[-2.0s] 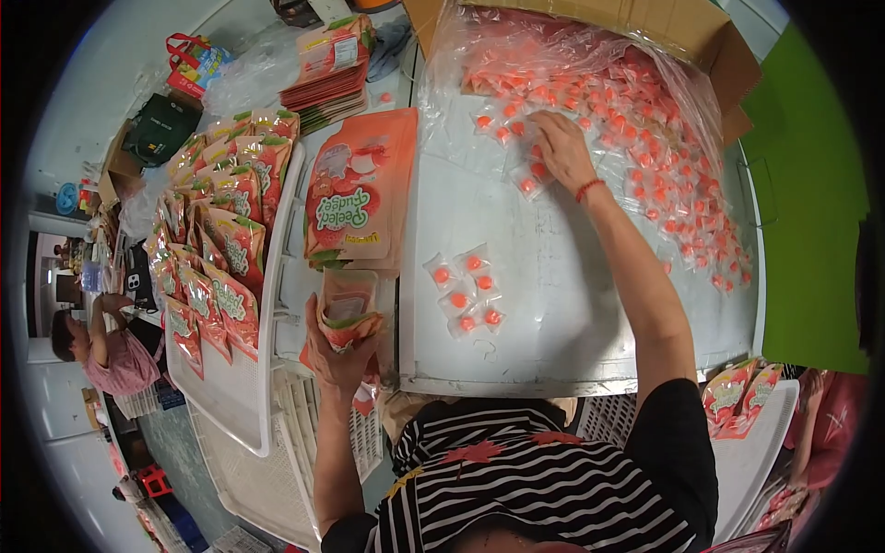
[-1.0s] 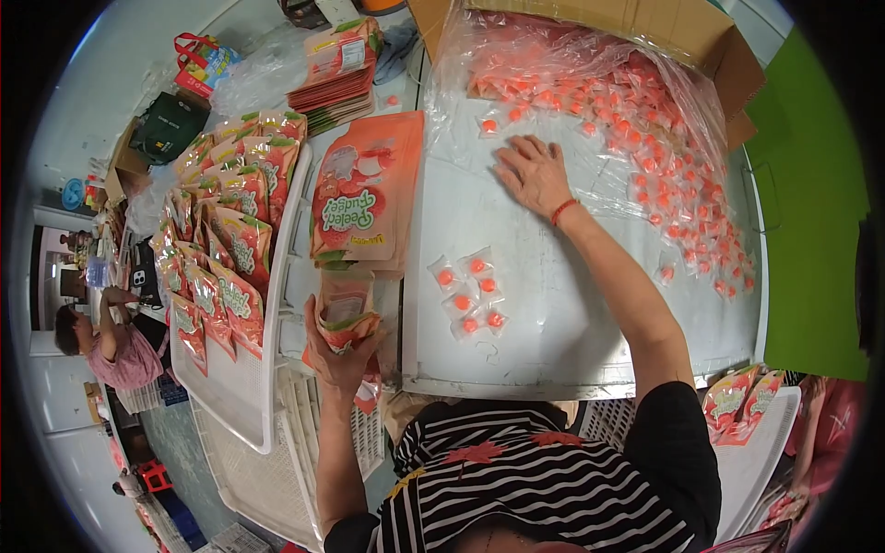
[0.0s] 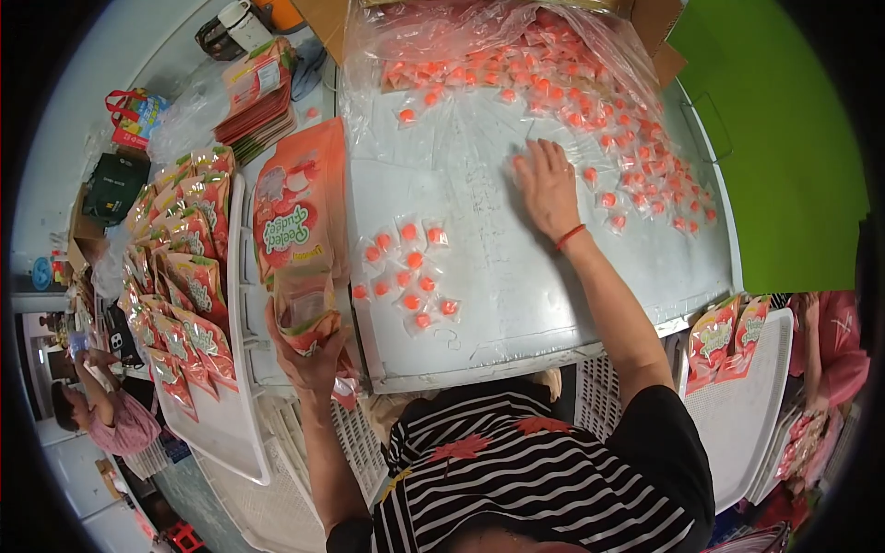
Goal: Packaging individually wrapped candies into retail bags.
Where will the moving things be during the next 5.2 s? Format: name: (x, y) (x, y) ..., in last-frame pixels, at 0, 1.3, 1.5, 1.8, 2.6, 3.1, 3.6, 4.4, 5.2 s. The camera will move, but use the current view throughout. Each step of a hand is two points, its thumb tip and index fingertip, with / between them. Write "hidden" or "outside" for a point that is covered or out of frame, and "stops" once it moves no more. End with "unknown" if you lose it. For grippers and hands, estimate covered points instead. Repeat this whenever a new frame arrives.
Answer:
orange Peeled Fudge pouch: (307, 321) (359, 297) (355, 311) (339, 322) (350, 318) (373, 291) (374, 283) (306, 327) (353, 300)
bunch of wrapped orange candies: (420, 290) (420, 290) (420, 290) (420, 290) (420, 290) (420, 290) (420, 290) (419, 291) (376, 269)
bunch of wrapped orange candies: (536, 166) (496, 193) (477, 210) (489, 223) (467, 216) (479, 199) (405, 238) hidden hidden
left hand: (339, 332)/(271, 301) (402, 310)/(323, 270) (399, 322)/(323, 285) (377, 335)/(299, 301) (392, 332)/(313, 295) (419, 309)/(340, 265) (422, 295)/(343, 257) (357, 328)/(260, 322) (396, 301)/(323, 281)
right hand: (526, 164)/(535, 142) (478, 203)/(480, 190) (486, 194)/(482, 186) (575, 157)/(550, 163) (459, 256)/(447, 218) (457, 204)/(464, 202) (402, 218)/(382, 227) (404, 316)/(400, 293) (368, 248)/(367, 247)

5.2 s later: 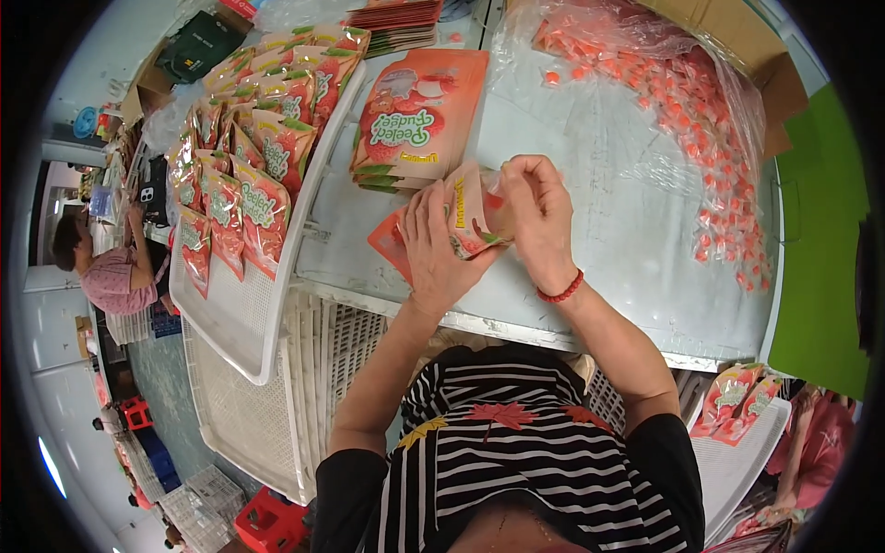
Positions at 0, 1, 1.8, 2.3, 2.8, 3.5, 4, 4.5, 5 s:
orange Peeled Fudge pouch: (456, 218) (346, 236) (378, 230) (477, 205) (480, 208) (477, 236) (463, 246) (491, 294) (487, 280)
bunch of wrapped orange candies: hidden (482, 189) (512, 247) (576, 138) (500, 164) hidden hidden hidden hidden
left hand: (492, 238)/(442, 185) (398, 253)/(313, 229) (423, 257)/(338, 221) (517, 238)/(445, 173) (526, 227)/(457, 166) (451, 187)/(435, 151) (449, 194)/(463, 189) (470, 262)/(486, 255) (467, 242)/(474, 233)
right hand: (510, 170)/(506, 171) (489, 192)/(494, 163) (494, 281)/(498, 241) (582, 118)/(564, 127) (481, 150)/(479, 141) (497, 245)/(507, 228) (505, 276)/(520, 251) (539, 275)/(553, 265) (519, 274)/(533, 240)

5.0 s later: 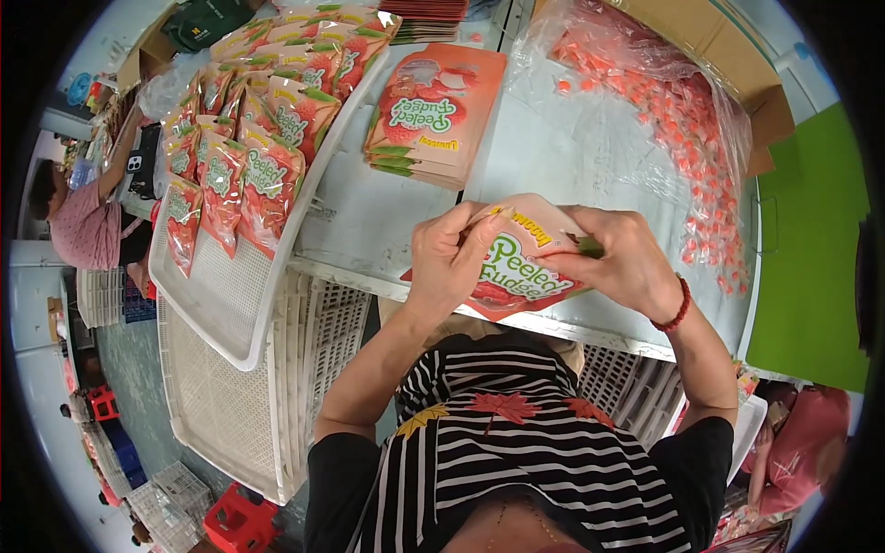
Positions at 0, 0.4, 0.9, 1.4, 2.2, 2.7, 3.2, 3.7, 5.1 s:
orange Peeled Fudge pouch: (514, 259) (507, 253) (470, 249) (457, 244) (514, 253) (507, 173) (180, 229) (222, 186) (223, 185)
left hand: (498, 220)/(503, 214) (491, 217)/(493, 214) (430, 213)/(435, 209) (407, 202)/(418, 200) (496, 210)/(503, 204) (528, 255)/(451, 170) (191, 258)/(186, 250) (240, 223)/(217, 212) (177, 206)/(179, 196)
right hand: (545, 253)/(560, 223) (525, 246)/(543, 234) (509, 254)/(528, 239) (516, 268)/(530, 247) (548, 255)/(557, 243) (508, 180)/(498, 177) (451, 217)/(439, 221) (486, 228)/(479, 233) (409, 292)/(404, 276)

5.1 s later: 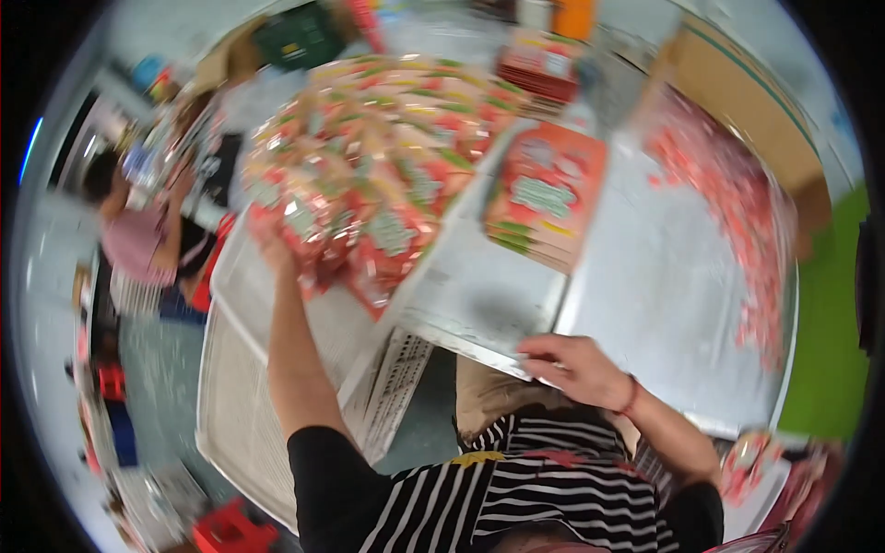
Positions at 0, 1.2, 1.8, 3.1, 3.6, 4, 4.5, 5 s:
orange Peeled Fudge pouch: (297, 221) (279, 241) stops
orange Peeled Fudge pouch: (543, 187) (543, 187) (541, 176) (647, 257) (644, 274) (631, 306) (623, 315) (611, 305)
orange Peeled Fudge pouch: hidden hidden (574, 193) (556, 179) stops
left hand: (250, 233)/(251, 221) (506, 227)/(517, 211) (550, 223)/(539, 216) (668, 306)/(677, 280) (689, 340)/(698, 319) (664, 384)/(712, 316) (663, 362)/(693, 298) (636, 330)/(649, 272)
right hand: (527, 373)/(520, 356) (585, 369)/(581, 361) (589, 356)/(579, 356) (673, 309)/(666, 304) (672, 302)/(657, 294) (687, 313)/(668, 283) (678, 326)/(664, 296) (683, 302)/(680, 295)

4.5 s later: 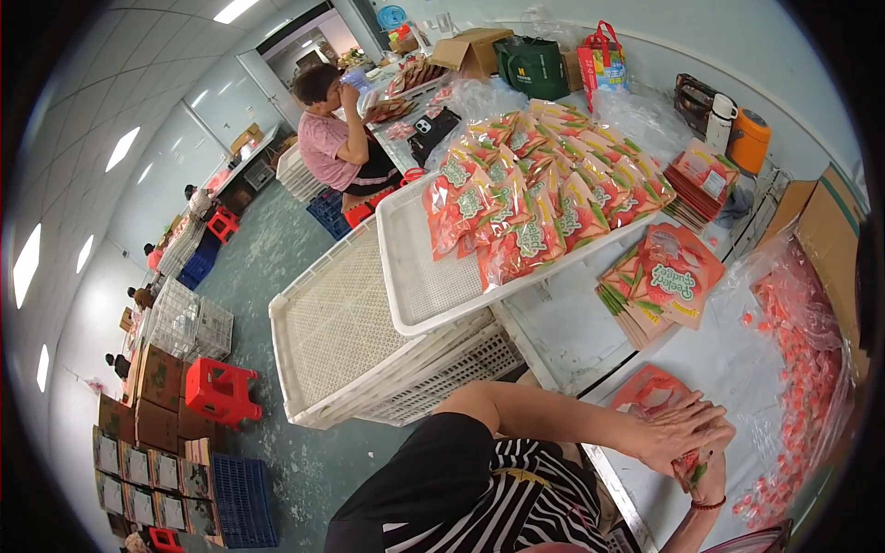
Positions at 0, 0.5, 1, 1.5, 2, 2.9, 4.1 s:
orange Peeled Fudge pouch: (666, 419) (669, 392) (627, 365) (641, 362) (623, 357) (596, 329) (611, 334)
bunch of wrapped orange candies: hidden hidden (804, 408) (759, 399) (723, 413) (694, 403) (701, 414)
left hand: (669, 477)/(725, 429) (666, 418)/(701, 371) (615, 400)/(638, 324) (633, 397)/(652, 324) (616, 390)/(630, 315) (597, 366)/(598, 288) (611, 369)/(619, 293)
right hand: (699, 445)/(705, 420) (716, 428)/(718, 422) (792, 393)/(816, 390) (751, 400)/(767, 389) (736, 408)/(747, 394) (759, 393)/(754, 383) (702, 421)/(732, 405)

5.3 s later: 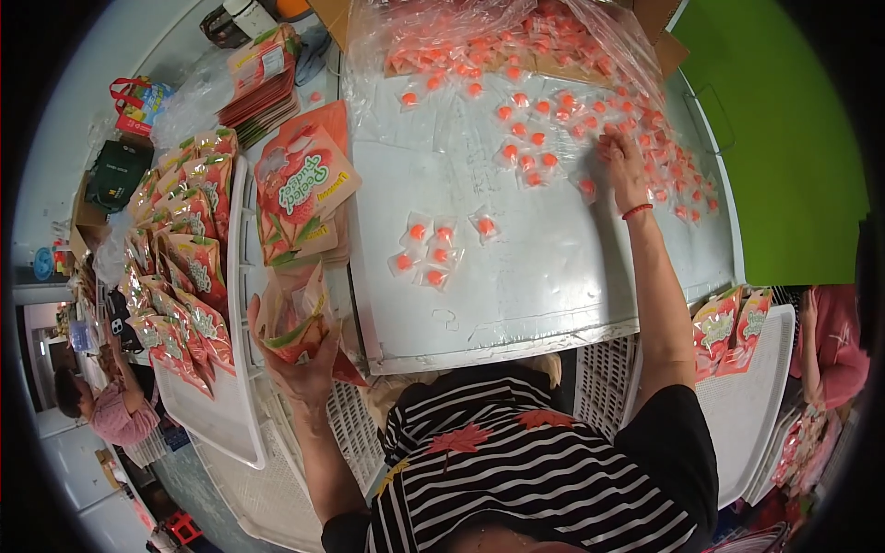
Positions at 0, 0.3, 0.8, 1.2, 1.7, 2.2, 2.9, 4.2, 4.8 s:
orange Peeled Fudge pouch: (296, 318) (298, 314) (297, 308) (299, 307) (299, 309) (295, 313) (328, 302) (373, 241) (297, 285)
bunch of wrapped orange candies: (431, 249) (431, 249) (431, 249) (431, 249) (431, 249) (431, 249) (431, 249) (431, 249) (417, 263)
bunch of wrapped orange candies: (528, 152) (529, 143) (451, 211) (428, 230) stops
bunch of wrapped orange candies: hidden hidden (615, 187) (615, 190) (571, 197) (571, 197) (535, 219) (391, 218) hidden
left hand: (336, 330)/(257, 299) (336, 329)/(259, 299) (333, 324)/(258, 291) (336, 323)/(261, 287) (331, 323)/(259, 291) (324, 323)/(256, 294) (368, 319)/(286, 279) (413, 253)/(329, 216) (345, 291)/(248, 278)
right hand: (608, 142)/(603, 129) (505, 152)/(509, 127) (460, 206)/(458, 183) (612, 181)/(615, 165) (657, 179)/(640, 168) (625, 203)/(632, 189) (505, 239)/(510, 206) (378, 210)/(375, 204) (398, 285)/(399, 245)

